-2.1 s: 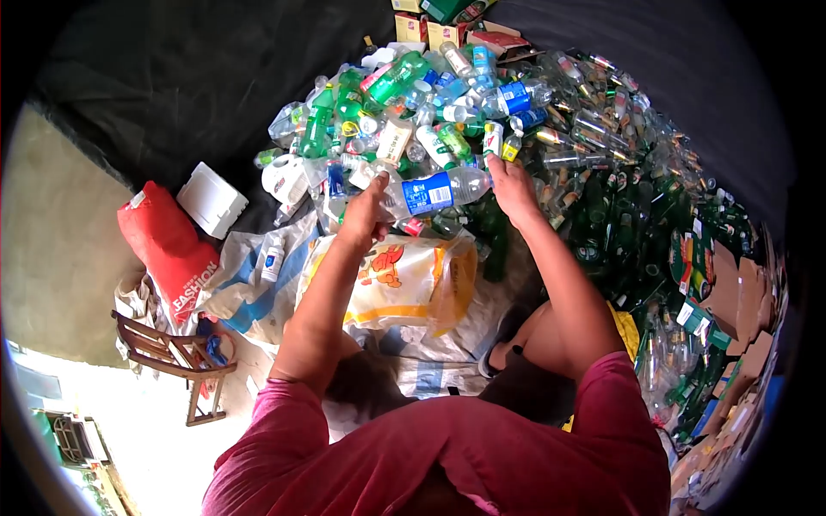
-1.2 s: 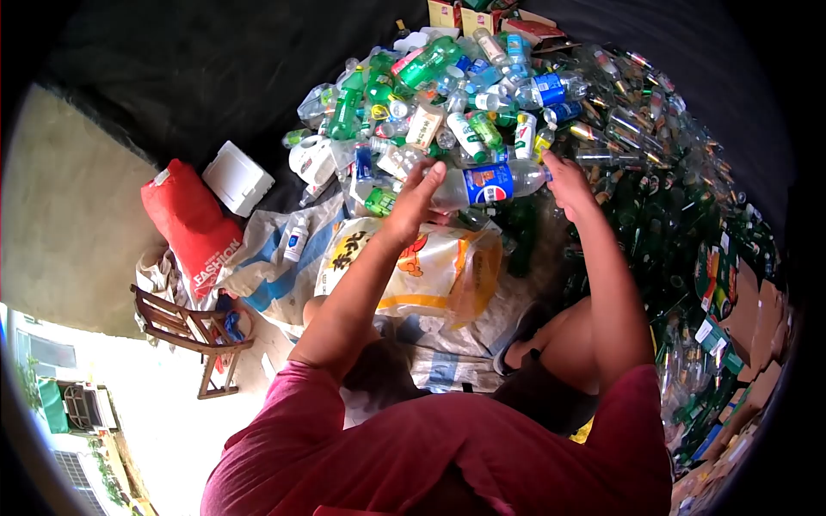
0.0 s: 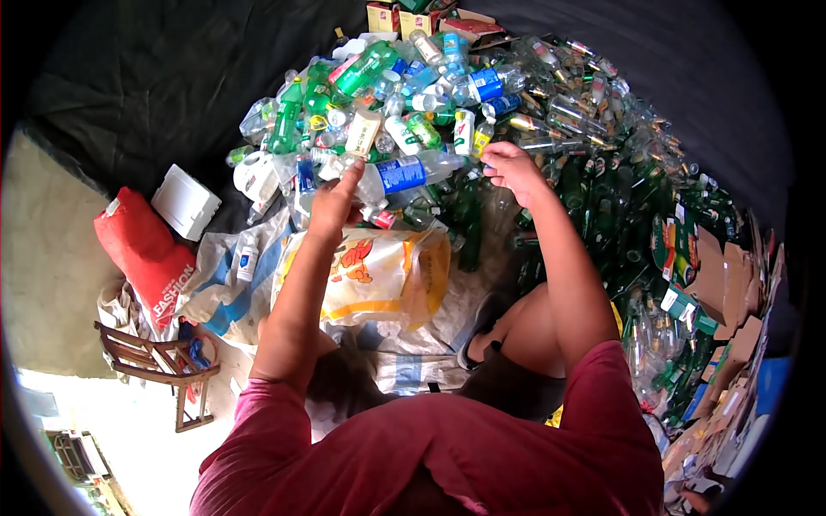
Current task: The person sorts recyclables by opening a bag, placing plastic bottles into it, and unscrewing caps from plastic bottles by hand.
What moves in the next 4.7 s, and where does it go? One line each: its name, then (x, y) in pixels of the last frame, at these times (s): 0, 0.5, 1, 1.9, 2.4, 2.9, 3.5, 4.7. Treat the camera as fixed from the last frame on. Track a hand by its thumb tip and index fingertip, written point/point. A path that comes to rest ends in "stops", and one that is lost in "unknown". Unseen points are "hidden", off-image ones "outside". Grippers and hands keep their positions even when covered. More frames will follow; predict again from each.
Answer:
clear plastic bottle with blue Pepsi label: (403, 174) (383, 165) (393, 164) (400, 163) (400, 165) (405, 171) (405, 170) (454, 166)
blue bottle cap: (482, 158) (474, 154) (466, 150) (470, 154) (468, 151) (475, 158) (474, 155) (518, 157)
left hand: (363, 167)/(356, 188) (348, 164)/(323, 166) (346, 162)/(347, 173) (357, 169)/(353, 160) (358, 173)/(348, 170) (357, 170)/(362, 178) (356, 167)/(367, 178) (423, 221)/(391, 202)
right hand: (484, 154)/(481, 152) (472, 163)/(472, 155) (468, 160)/(461, 141) (475, 148)/(466, 154) (477, 141)/(466, 150) (476, 140)/(470, 157) (478, 141)/(470, 153) (512, 138)/(512, 151)

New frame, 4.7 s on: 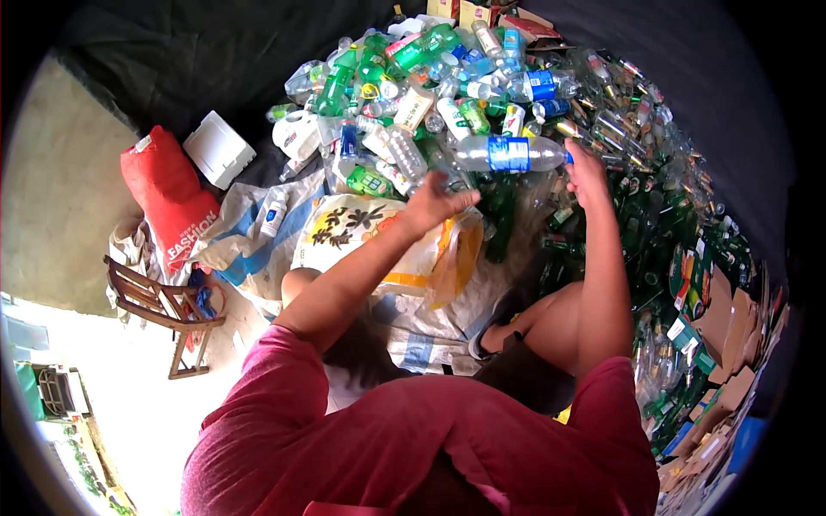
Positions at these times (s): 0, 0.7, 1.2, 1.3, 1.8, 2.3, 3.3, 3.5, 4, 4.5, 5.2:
clear plastic bottle with blue Pepsi label: (508, 154) (454, 215) (369, 207) hidden hidden hidden hidden hidden hidden hidden hidden
blue bottle cap: (569, 157) (490, 206) (381, 207) (358, 213) hidden hidden hidden hidden hidden hidden hidden
white and yellow printed rice bag: (390, 245) (386, 240) (362, 239) (372, 233) (356, 238) (300, 211) (323, 216) (326, 218) (326, 217) (324, 232) (323, 225)
clear plastic bottle with red label: hidden hidden hidden hidden hidden (378, 284) (378, 284) (378, 284) (380, 285) (423, 266) (435, 207)
yellow bottle cap: hidden hidden hidden hidden hidden hidden hidden hidden hidden (431, 230) (477, 174)
left hand: (474, 199)/(442, 177) (411, 202)/(407, 202) (332, 201)/(336, 188) (335, 200)/(339, 187) (311, 167)/(318, 162) (208, 156)/(209, 153) (315, 185)/(306, 171) (318, 189)/(312, 175) (307, 187)/(303, 174) (354, 227)/(350, 205) (443, 232)/(426, 193)
right hand: (568, 138)/(564, 151) (484, 194)/(491, 203) (375, 210)/(387, 200) (359, 215)/(364, 209) (349, 223)/(348, 219) (481, 173)/(485, 168) (463, 256)/(462, 254) (446, 269)/(445, 259) (382, 304)/(393, 284) (417, 291)/(422, 284) (496, 181)/(492, 193)

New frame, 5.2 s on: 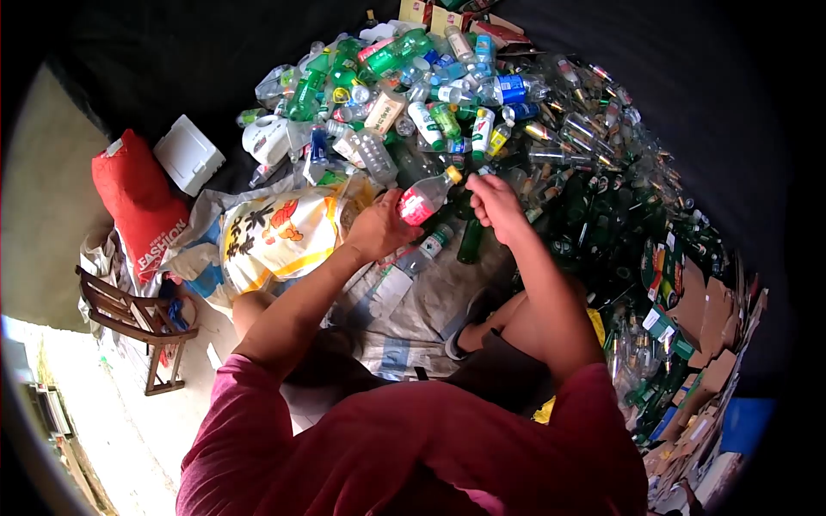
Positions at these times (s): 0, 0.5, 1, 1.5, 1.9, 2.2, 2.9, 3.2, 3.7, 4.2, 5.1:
clear plastic bottle with red label: (414, 206) (436, 211) (456, 224) (455, 222) (457, 210) (464, 220) (447, 208) (447, 209) (424, 229) (403, 205) (441, 195)
yellow bottle cap: (453, 174) hidden hidden hidden hidden hidden (494, 176) (492, 181) (491, 202) (460, 154) hidden
left hand: (420, 232)/(402, 194) (428, 237)/(422, 196) (450, 260)/(454, 218) (438, 261)/(451, 217) (437, 244)/(437, 194) (444, 248)/(452, 234) (423, 238)/(435, 233) (423, 246)/(437, 228) (416, 256)/(427, 235) (413, 232)/(422, 205) (352, 216)/(319, 190)
right hand: (472, 181)/(467, 194) (471, 167)/(469, 183) (482, 172)/(480, 188) (486, 167)/(485, 186) (496, 166)/(498, 183) (499, 162)/(496, 181) (501, 181)/(489, 162) (498, 187)/(487, 173) (497, 194)/(488, 192) (512, 180)/(506, 171) (483, 172)/(489, 184)

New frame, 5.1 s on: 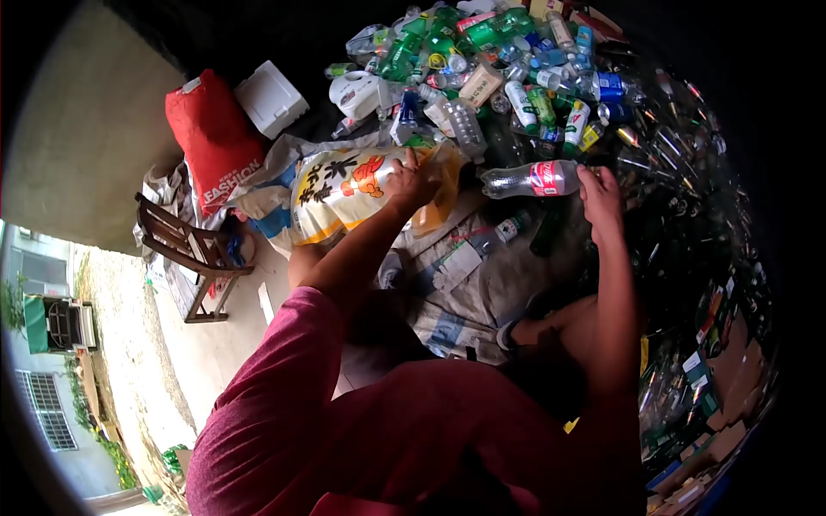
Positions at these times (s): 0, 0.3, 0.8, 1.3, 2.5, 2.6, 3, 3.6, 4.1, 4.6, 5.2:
white and yellow printed rice bag: (374, 188) (382, 185) (405, 202) stops
clear plastic bottle with red label: (538, 179) (520, 179) (521, 199) (518, 188) (517, 204) (519, 201) (510, 185) (511, 178) (509, 179) (507, 181) (510, 186)
left hand: (438, 183)/(408, 150) (408, 153)/(405, 144) (465, 212)/(459, 177) (515, 214)/(523, 175) (516, 224)/(528, 178) (516, 225)/(525, 176) (509, 213)/(515, 167) (503, 199)/(518, 154) (499, 196)/(518, 154) (499, 200)/(517, 155) (500, 208)/(518, 161)
right hand: (580, 165)/(584, 179) (556, 166)/(561, 174) (544, 176)/(555, 180) (589, 156)/(586, 163) (554, 170)/(551, 183) (555, 166)/(552, 174) (573, 166)/(560, 154) (570, 165)/(559, 170) (573, 166)/(558, 178) (570, 174)/(557, 176) (570, 176)/(564, 186)

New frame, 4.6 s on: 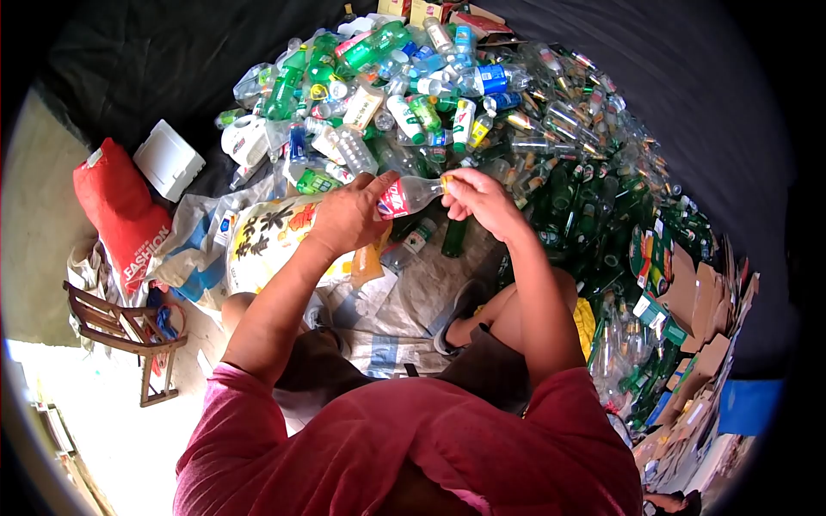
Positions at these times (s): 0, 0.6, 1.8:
clear plastic bottle with red label: (391, 201) (394, 205) (408, 227)
left hand: (387, 221)/(395, 173) (389, 228)/(397, 179) (407, 259)/(425, 225)

